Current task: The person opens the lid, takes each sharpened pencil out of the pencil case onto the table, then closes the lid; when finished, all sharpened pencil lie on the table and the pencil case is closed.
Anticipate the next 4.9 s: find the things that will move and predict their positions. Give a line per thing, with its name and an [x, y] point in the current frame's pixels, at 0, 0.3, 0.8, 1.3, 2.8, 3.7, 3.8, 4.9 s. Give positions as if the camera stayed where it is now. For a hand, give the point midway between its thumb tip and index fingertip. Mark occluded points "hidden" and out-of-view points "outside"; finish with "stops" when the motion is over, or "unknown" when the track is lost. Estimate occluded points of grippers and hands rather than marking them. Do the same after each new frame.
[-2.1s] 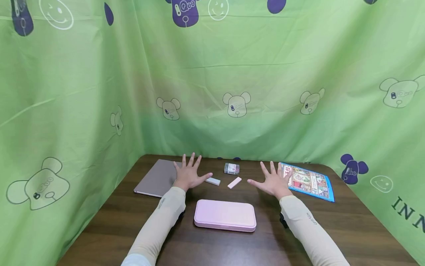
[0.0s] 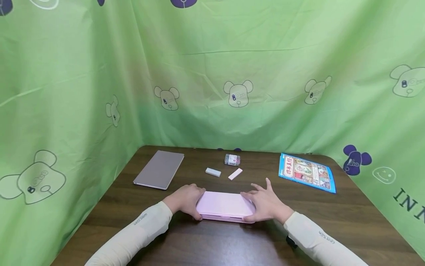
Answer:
pink pencil case: [226, 205] [226, 206] [227, 206] [228, 198] [227, 194] stops
yellow pencil: hidden hidden hidden hidden [225, 202] [225, 202] [225, 200] [246, 186]
right hand: [245, 208] [246, 205] [248, 198] [251, 179] [254, 200] [250, 207] [250, 206] [270, 188]

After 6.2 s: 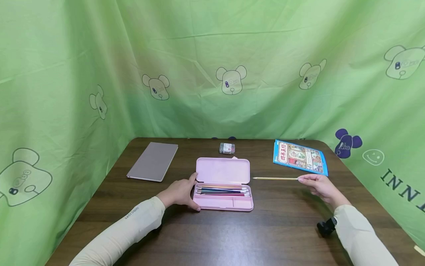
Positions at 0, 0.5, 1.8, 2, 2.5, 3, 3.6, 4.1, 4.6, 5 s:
yellow pencil: [277, 178] [276, 183] [272, 187] stops
right hand: [304, 181] [301, 185] [296, 184] [293, 181] [277, 178] [267, 179] [256, 185] [249, 192] stops

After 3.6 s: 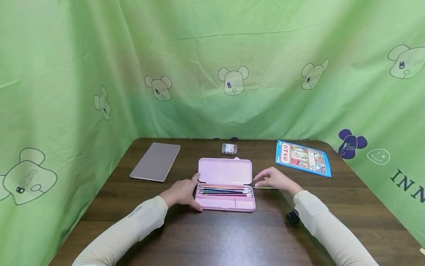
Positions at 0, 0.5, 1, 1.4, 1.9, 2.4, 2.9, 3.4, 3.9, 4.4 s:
dark blue pencil: [224, 192] [224, 192] [224, 192] [225, 193] [230, 188] [238, 185] [245, 183] [258, 182] [271, 181] [278, 182]
right hand: [258, 186] [251, 192] [250, 196] [250, 195] [255, 188] [263, 186] [270, 185] [283, 185] [298, 185] [307, 186]

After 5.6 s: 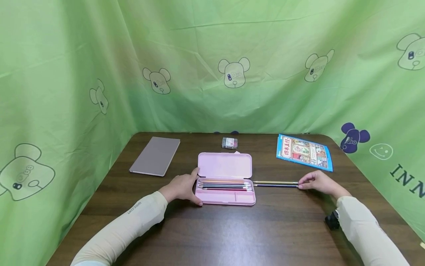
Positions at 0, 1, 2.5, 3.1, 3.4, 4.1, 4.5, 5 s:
dark gray pencil: [225, 186] [225, 186] [225, 186] [225, 187] [225, 186] [233, 181] [239, 179] [250, 178]
right hand: [303, 188] [287, 181] [250, 188] [249, 190] [249, 188] [259, 180] [265, 178] [276, 178]

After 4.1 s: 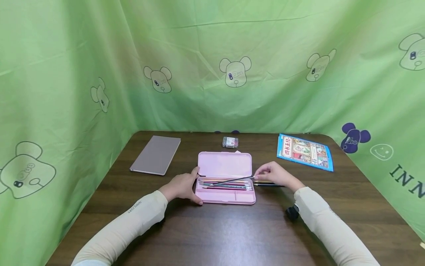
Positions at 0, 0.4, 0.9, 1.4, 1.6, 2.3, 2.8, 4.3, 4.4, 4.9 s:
dark gray pencil: [233, 180] [240, 178] [251, 177] [262, 177] [270, 179] [279, 184] [280, 189] stops
right hand: [259, 180] [265, 178] [276, 178] [289, 179] [297, 181] [310, 186] [308, 193] [281, 183] [280, 183] [272, 183]

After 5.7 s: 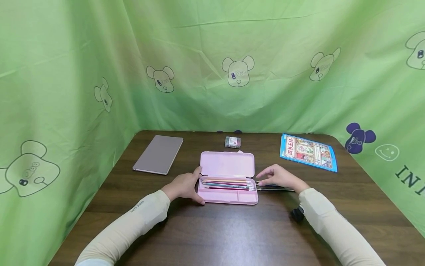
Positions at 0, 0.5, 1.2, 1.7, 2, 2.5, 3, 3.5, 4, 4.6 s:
red pencil: [229, 188] [229, 188] [229, 188] [229, 183] [232, 182] [240, 180] [250, 181] [262, 180] [276, 181] [285, 186]
right hand: [261, 183] [254, 187] [253, 190] [254, 188] [257, 183] [265, 181] [276, 182] [289, 183] [304, 185] [316, 192]

